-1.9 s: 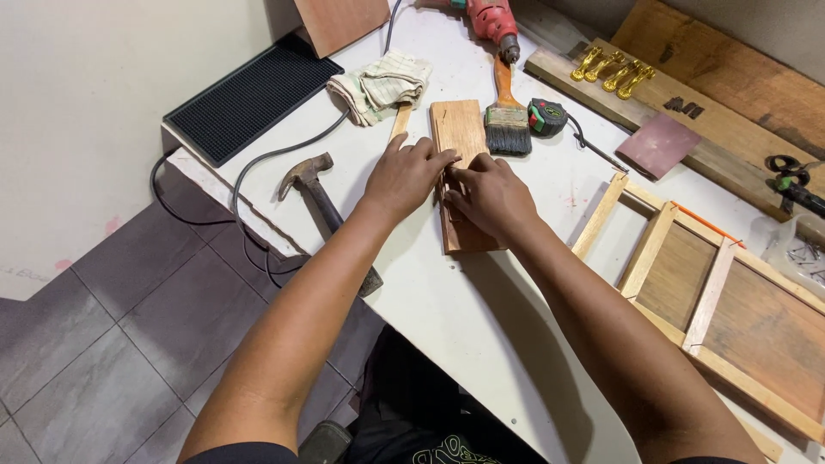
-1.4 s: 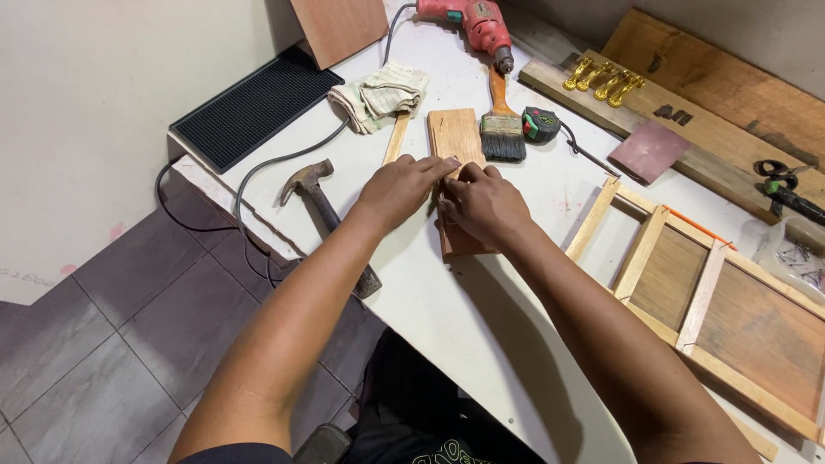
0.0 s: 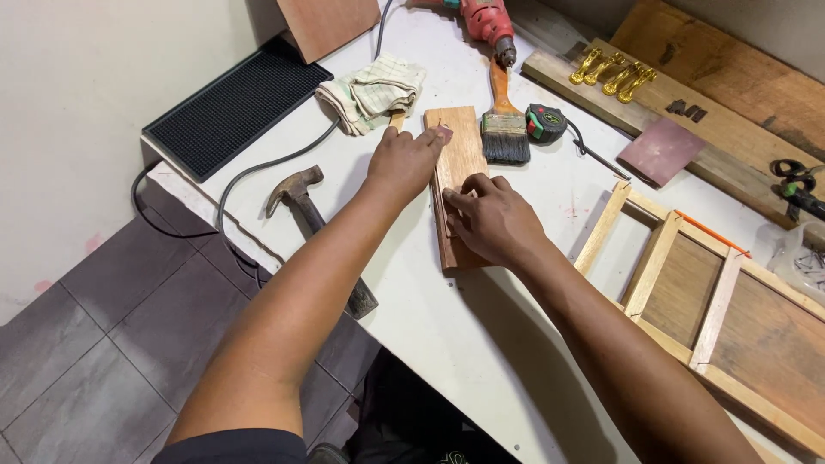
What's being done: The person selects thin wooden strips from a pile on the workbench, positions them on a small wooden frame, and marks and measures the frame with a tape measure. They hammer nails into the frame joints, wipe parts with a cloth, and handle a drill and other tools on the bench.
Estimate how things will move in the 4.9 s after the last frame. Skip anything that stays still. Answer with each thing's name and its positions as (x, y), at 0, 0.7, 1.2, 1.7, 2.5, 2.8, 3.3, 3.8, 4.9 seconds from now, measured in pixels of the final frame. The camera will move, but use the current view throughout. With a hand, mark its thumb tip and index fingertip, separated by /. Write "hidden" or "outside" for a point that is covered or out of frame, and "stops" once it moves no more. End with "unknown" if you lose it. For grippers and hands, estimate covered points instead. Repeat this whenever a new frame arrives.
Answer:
short thin wooden strip: (446, 183) (451, 183) (453, 206) (450, 170) (450, 170) (450, 193) (450, 169) (450, 193) (455, 200)
small folded maroon sandpaper: (442, 134) (448, 134) (453, 166) (449, 125) (448, 126) (452, 160) (446, 125) (451, 152) (456, 180)
left hand: (420, 154)/(439, 132) (429, 160)/(441, 135) (426, 189)/(448, 165) (424, 144)/(451, 119) (419, 147)/(447, 119) (423, 187)/(448, 163) (421, 148)/(445, 120) (422, 176)/(449, 148) (421, 189)/(449, 178)
right hand: (450, 221)/(447, 198) (457, 208)/(450, 188) (457, 210)/(452, 191) (456, 211)/(451, 185) (456, 210)/(451, 186) (457, 205)/(453, 183) (455, 213)/(449, 187) (456, 208)/(453, 185) (479, 179)/(454, 165)

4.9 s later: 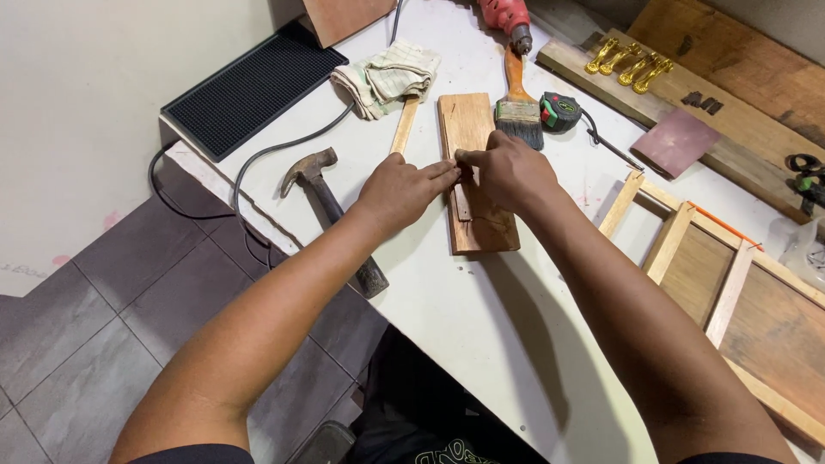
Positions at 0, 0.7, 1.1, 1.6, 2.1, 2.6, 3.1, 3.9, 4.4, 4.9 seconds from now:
short thin wooden strip: (460, 193) (459, 177) (456, 175) (458, 190) (457, 172) (456, 168) (462, 188) (461, 182) (455, 158) (457, 185)
small folded maroon sandpaper: (462, 173) (464, 196) (463, 193) (462, 174) (465, 200) (465, 198) (459, 162) (453, 149) (463, 186) (453, 178)
left hand: (426, 182)/(455, 171) (437, 204)/(462, 197) (434, 200)/(460, 194) (429, 184)/(452, 178) (427, 210)/(459, 200) (431, 210)/(457, 201) (423, 177)/(437, 179) (425, 168)/(440, 163) (429, 201)/(448, 193) (429, 195)/(436, 195)
right hand: (485, 172)/(460, 157) (457, 168)/(452, 150) (457, 163)/(448, 146) (461, 162)/(450, 149) (473, 160)/(450, 151) (480, 155)/(449, 145) (482, 156)/(455, 148) (466, 151)/(452, 145) (476, 141)/(450, 130) (464, 170)/(452, 151)

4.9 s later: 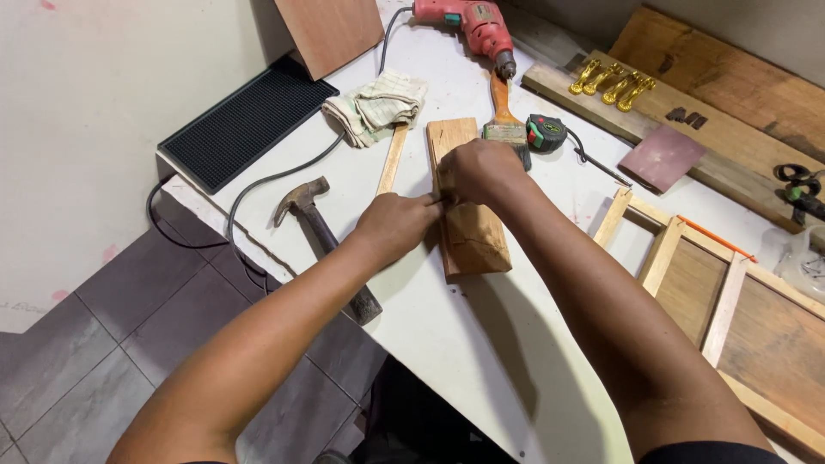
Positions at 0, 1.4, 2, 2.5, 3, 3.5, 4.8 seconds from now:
short thin wooden strip: (452, 206) (455, 202) (462, 200) (453, 185) (467, 180) (462, 184) (460, 176)
small folded maroon sandpaper: (447, 200) (447, 174) (428, 191) hidden hidden hidden (414, 201)
off-white cloth rag: (375, 108) (375, 108) (375, 108) (375, 108) (375, 108) (375, 108) (380, 58)
left hand: (424, 217)/(432, 216) (428, 193)/(438, 191) (415, 212)/(413, 187) (439, 172)/(443, 150) (446, 173)/(442, 172) (452, 196)/(441, 185) (392, 47)/(392, 36)
right hand: (458, 191)/(446, 173) (462, 175)/(445, 165) (456, 194)/(461, 171) (463, 203)/(470, 178) (480, 188)/(488, 175) (490, 192)/(488, 183) (418, 87)/(416, 76)

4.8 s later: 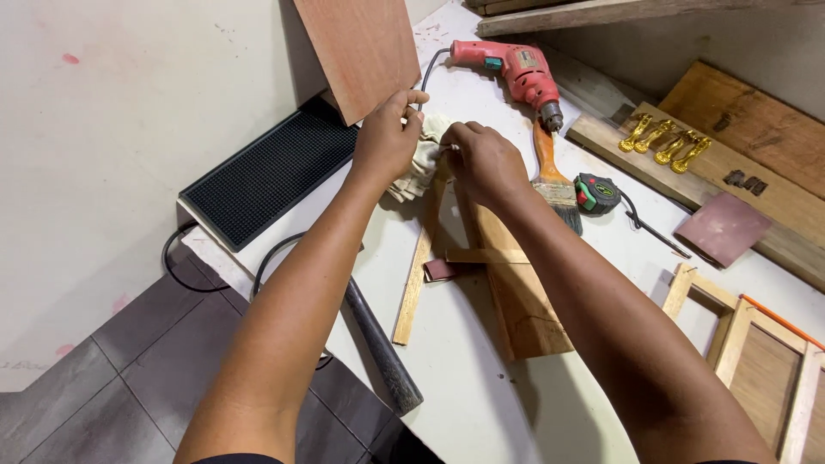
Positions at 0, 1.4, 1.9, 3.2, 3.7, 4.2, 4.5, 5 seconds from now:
short thin wooden strip: (492, 256) (482, 252) (531, 226) (521, 210) (485, 226) (475, 240) (476, 195) (464, 258)
off-white cloth rag: (420, 157) (537, 303) (519, 288) (508, 280) (554, 283) (546, 281) (551, 270) (539, 279)
left hand: (422, 113)/(422, 100) (463, 259)/(467, 242) (457, 245)/(472, 222) (458, 218)/(465, 234) (461, 220)/(453, 241) (446, 230)/(440, 219) (464, 166)/(446, 165) (485, 228)/(481, 213)
right hand: (449, 156)/(447, 145) (501, 293)/(519, 246) (496, 269)/(491, 233) (495, 256)/(476, 221) (516, 235)/(526, 184) (532, 262)/(524, 217) (528, 249)/(518, 223) (518, 247)/(517, 209)

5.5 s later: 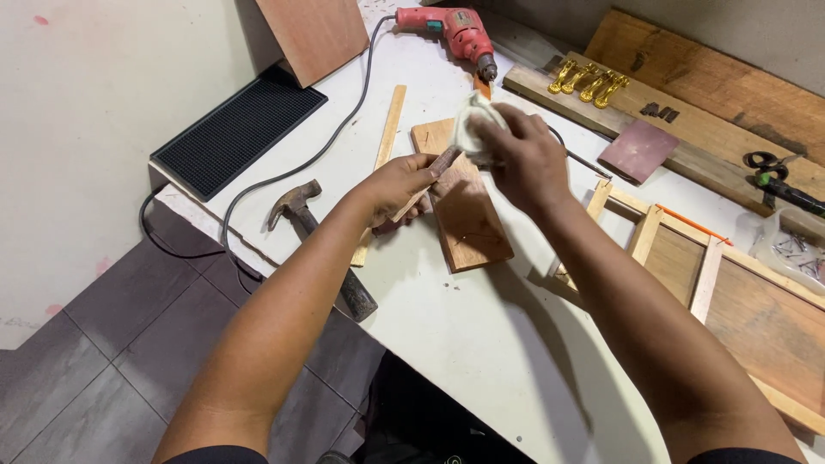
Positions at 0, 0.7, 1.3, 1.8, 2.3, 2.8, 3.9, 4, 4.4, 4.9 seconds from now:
short thin wooden strip: (429, 178) (434, 169) (447, 184) (426, 202) (426, 202) (426, 202) (514, 167) (540, 168) (646, 184) (794, 288)
off-white cloth rag: (478, 130) (438, 158) (469, 152) (439, 143) (346, 126) (359, 142) (346, 113) stops
left hand: (437, 171)/(446, 168) (439, 179)/(439, 175) (439, 195)/(441, 184) (422, 135)/(426, 132) (337, 121)/(306, 111) (342, 126)/(324, 93) (477, 154)/(466, 151) (498, 147)/(491, 144) (586, 152)/(591, 149) (710, 265)/(713, 244)
right hand: (488, 143)/(480, 115) (454, 188)/(434, 160) (470, 173)/(467, 135) (459, 124)/(446, 133) (353, 124)/(357, 109) (379, 133)/(373, 111) (551, 181)/(544, 172) (581, 185)/(570, 171) (695, 227)/(692, 200) outside

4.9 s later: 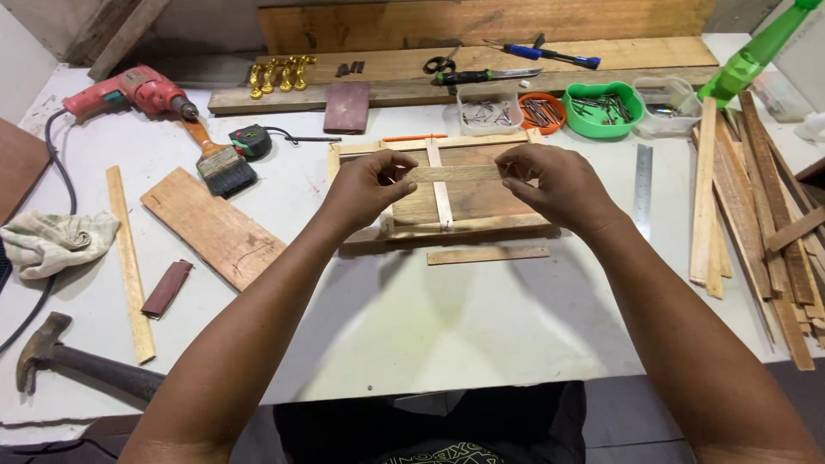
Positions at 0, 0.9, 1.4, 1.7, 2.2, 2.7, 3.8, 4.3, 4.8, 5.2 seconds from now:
short thin wooden strip: (454, 173) (556, 211) (531, 247) (493, 254) (483, 253) (484, 251) (481, 260) stops
short thin wooden strip: (487, 255) (487, 255) (487, 255) (526, 261) (497, 265) (491, 268) (485, 277) stops
left hand: (414, 186)/(411, 169) (516, 224)/(511, 212) (498, 255)/(490, 248) (458, 272)/(448, 260) (454, 273)/(441, 256) (455, 262)/(448, 252) (422, 236)/(416, 227) (420, 236)/(410, 219) (312, 213)/(302, 194) (245, 177)/(233, 154)
right hand: (506, 182)/(503, 165) (605, 217)/(603, 197) (580, 250)/(575, 234) (542, 266)/(543, 254) (529, 268)/(531, 254) (528, 261)/(529, 248) (546, 194)/(546, 177) (520, 192)/(525, 169) (323, 197)/(313, 172) (253, 169)/(241, 146)

